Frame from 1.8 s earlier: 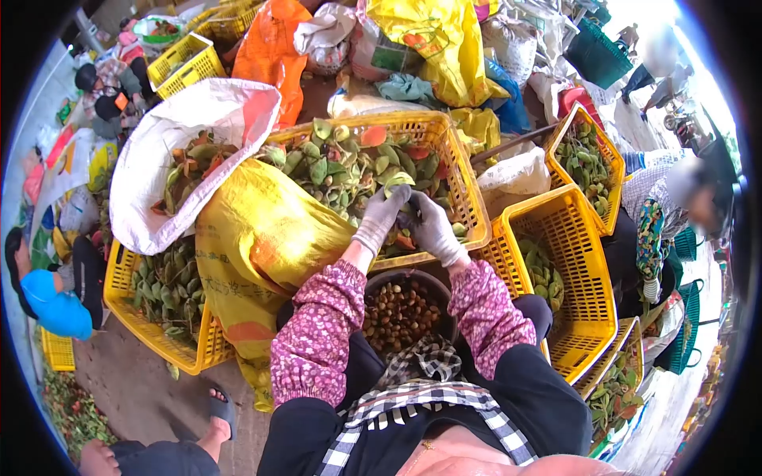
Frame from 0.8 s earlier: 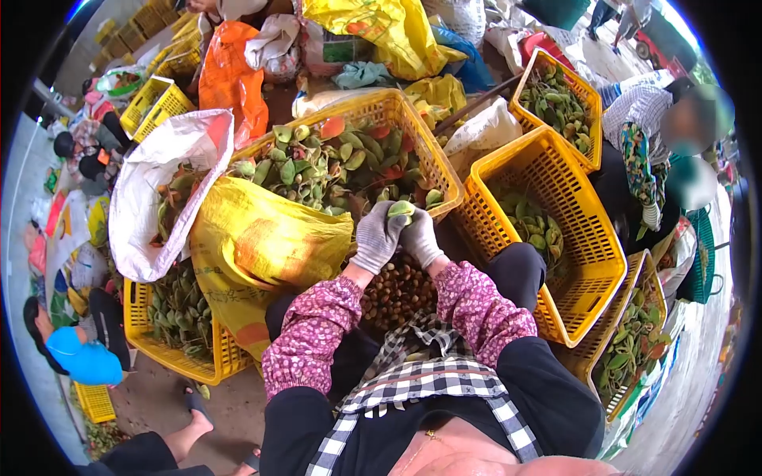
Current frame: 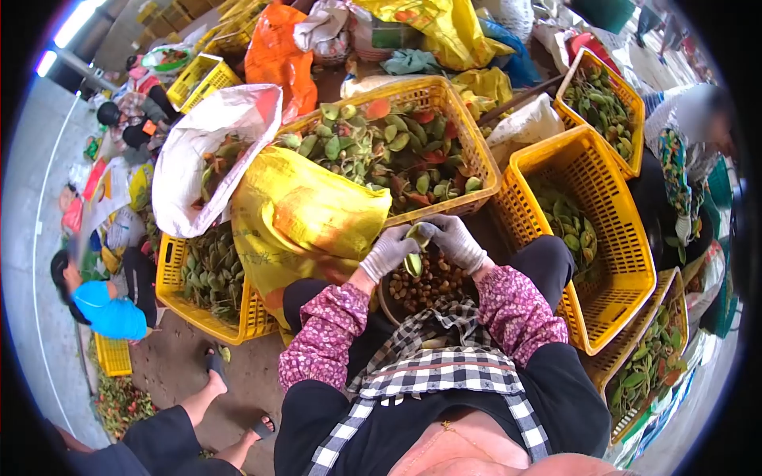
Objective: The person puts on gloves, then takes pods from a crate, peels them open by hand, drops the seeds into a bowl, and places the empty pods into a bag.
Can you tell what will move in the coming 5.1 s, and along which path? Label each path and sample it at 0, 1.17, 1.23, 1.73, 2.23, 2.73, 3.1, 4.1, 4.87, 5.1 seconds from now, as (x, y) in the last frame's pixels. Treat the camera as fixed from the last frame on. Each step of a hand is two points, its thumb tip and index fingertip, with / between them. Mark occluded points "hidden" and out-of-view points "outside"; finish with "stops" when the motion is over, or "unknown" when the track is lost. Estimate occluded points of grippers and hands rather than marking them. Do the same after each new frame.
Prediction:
red and yellow pod: hidden hidden hidden hidden (404, 163) (399, 181) (381, 192) (404, 262) (286, 211) (218, 151)
left hand: (414, 238)/(420, 237) (226, 154)/(205, 148) (258, 162)/(241, 147) (386, 183)/(392, 185) (373, 157)/(385, 154) (374, 181)/(388, 182) (376, 206)/(388, 206) (414, 280)/(413, 277) (267, 223)/(292, 228) (199, 168)/(196, 164)
right hand: (420, 231)/(418, 224) (386, 149)/(390, 155) (378, 143)/(388, 149) (387, 155)/(395, 158) (386, 201)/(386, 180) (396, 226)/(392, 218) (392, 218)/(386, 169) (412, 262)/(406, 245) (423, 265)/(429, 246) (421, 279)/(420, 266)

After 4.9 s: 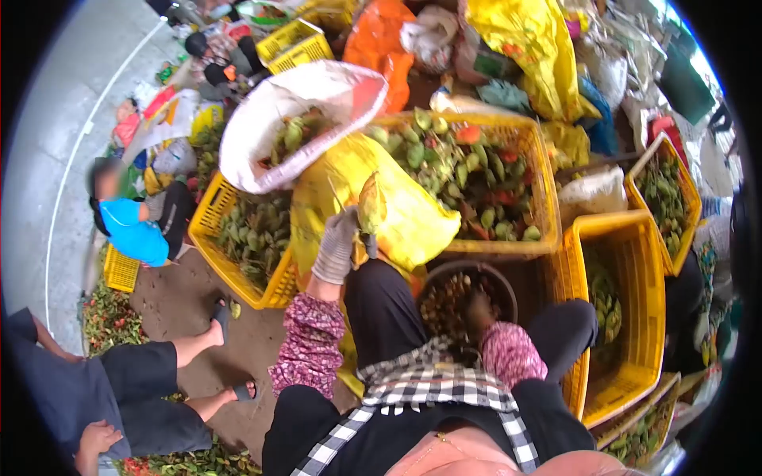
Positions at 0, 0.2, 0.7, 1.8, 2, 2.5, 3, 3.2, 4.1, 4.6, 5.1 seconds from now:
red and yellow pod: (370, 205) (306, 120) hidden hidden hidden hidden hidden hidden hidden hidden hidden
small green pod: hidden hidden hidden hidden hidden hidden (461, 165) (471, 188) (450, 243) (315, 126) hidden
left hand: (350, 210)/(369, 223) (283, 129)/(280, 124) (457, 233)/(465, 231) (337, 177)/(347, 171) (272, 136)/(262, 131) (457, 219)/(460, 212) (465, 177)/(464, 167) (471, 202)/(469, 185) (452, 254)/(441, 238) (278, 126)/(285, 122) (391, 205)/(403, 199)
right hand: (463, 295)/(475, 279) (455, 307)/(458, 295) (464, 140)/(464, 128) (444, 238)/(438, 233) (470, 181)/(468, 178) (436, 124)/(449, 115) (467, 183)/(478, 154) (479, 196)/(481, 178) (456, 242)/(447, 257) (448, 298)/(448, 292) (480, 140)/(484, 139)

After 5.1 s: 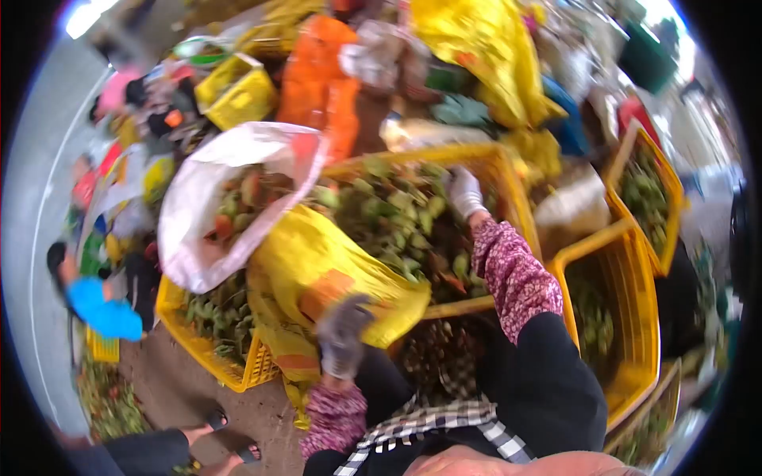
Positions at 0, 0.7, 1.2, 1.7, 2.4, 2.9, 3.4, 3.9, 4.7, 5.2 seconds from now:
pair of green pods: hidden hidden hidden hidden hidden (468, 230) (525, 236) (393, 233) (391, 236) (405, 231)
left hand: (345, 319)/(360, 298) (444, 261)/(423, 235) (491, 263)/(483, 242) (477, 231)/(479, 220) (496, 241)/(475, 246) (462, 237)/(446, 239) (529, 252)/(503, 245) (377, 226)/(388, 222) (381, 231)/(393, 225) (402, 226)/(406, 222)
right hand: (442, 180)/(446, 178) (472, 198)/(467, 198) (514, 222)/(498, 233) (510, 259)/(529, 220) (494, 235)/(495, 226) (473, 248)/(482, 222) (535, 239)/(531, 219) (496, 260)/(495, 255) (472, 259)/(473, 251) (476, 248)/(476, 242)

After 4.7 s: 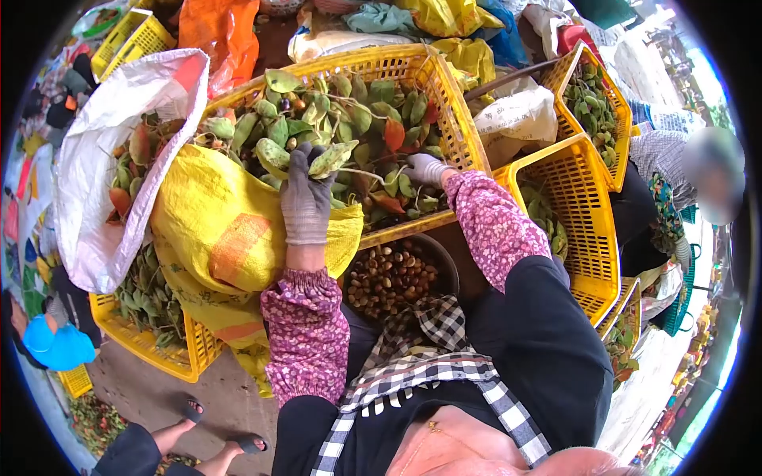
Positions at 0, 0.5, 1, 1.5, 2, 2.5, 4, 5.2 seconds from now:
pair of green pods: (305, 159) (321, 150) (352, 191) (402, 249) (411, 240) (72, 162) hidden hidden
left hand: (291, 155)/(305, 145) (317, 144)/(322, 138) (367, 202)/(356, 188) (380, 241)/(385, 239) (420, 253)/(404, 252) (105, 170)/(90, 175) (339, 135)/(360, 144) (398, 242)/(420, 238)
right hand: (406, 174)/(405, 165) (409, 161)/(409, 155) (427, 228)/(420, 214) (400, 274)/(422, 235) (404, 227)/(397, 220) (392, 281)/(396, 257) (358, 137)/(373, 112) (434, 255)/(418, 240)

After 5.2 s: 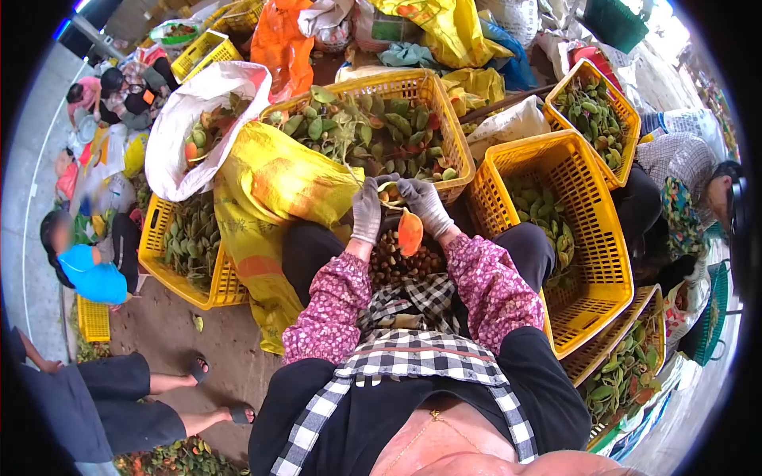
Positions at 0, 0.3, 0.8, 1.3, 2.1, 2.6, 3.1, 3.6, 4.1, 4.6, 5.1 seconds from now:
yellow woven sack: (272, 200) (272, 200) (272, 200) (272, 200) (270, 194) (261, 200) (270, 208) (253, 202) (249, 204) (254, 200) (254, 194)
orange pod on stem: (410, 232) (404, 256) (365, 214) (197, 154) stops
left hand: (370, 175)/(391, 180) (387, 189)/(397, 187) (304, 162)/(323, 171) (170, 123)/(176, 126) (318, 166)/(316, 159) (299, 190)/(299, 184) (269, 169)/(267, 162) (282, 197)/(271, 198) (278, 201)/(273, 201) (288, 194)/(283, 193) (331, 191)/(321, 181)
right hand: (396, 186)/(392, 185) (387, 206)/(390, 199) (399, 210)/(397, 205) (365, 172)/(365, 175) (368, 159)/(373, 154) (338, 147)/(343, 135) (373, 156)/(368, 131) (353, 171)/(334, 162) (394, 137)/(389, 130) (349, 172)/(335, 164) (327, 176)/(320, 169)

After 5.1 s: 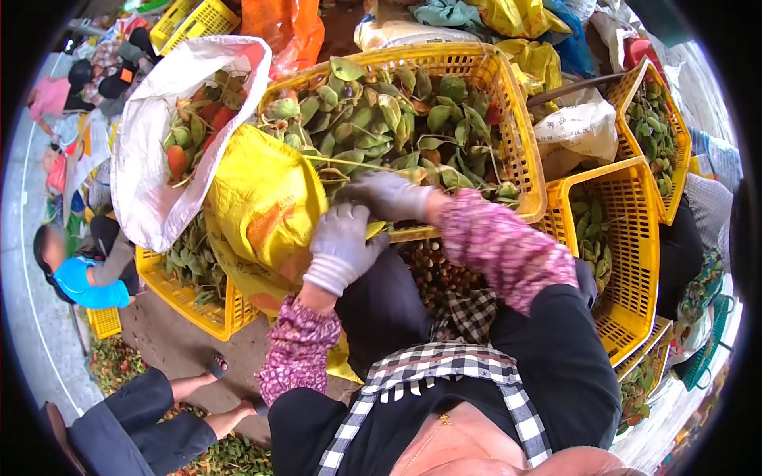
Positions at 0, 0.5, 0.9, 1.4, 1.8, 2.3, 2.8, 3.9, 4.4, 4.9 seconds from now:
yellow woven sack: (262, 217) (258, 219) (250, 237) (272, 269) stops
split yellow-green pod: hidden hidden hidden (459, 183) (456, 257) (460, 274) (454, 269) hidden hidden hidden
green pod cluster: hidden hidden hidden hidden hidden hidden hidden hidden (474, 241) (462, 254)
left hand: (374, 238)/(359, 223) (345, 221)/(331, 226) (316, 248)/(308, 246) (394, 272)/(392, 256) (452, 251)/(455, 240) (470, 278)/(463, 273) (465, 276)/(460, 273) (393, 233)/(401, 227) (472, 236)/(476, 226) (476, 282)/(466, 273)
right hand: (365, 208)/(353, 195) (463, 144)/(453, 128) (379, 197)/(384, 186) (489, 174)/(478, 169) (472, 270)/(478, 249) (462, 262)/(441, 259) (455, 256)/(447, 252) (450, 152)/(460, 141) (503, 263)/(486, 253) (463, 271)/(462, 261)

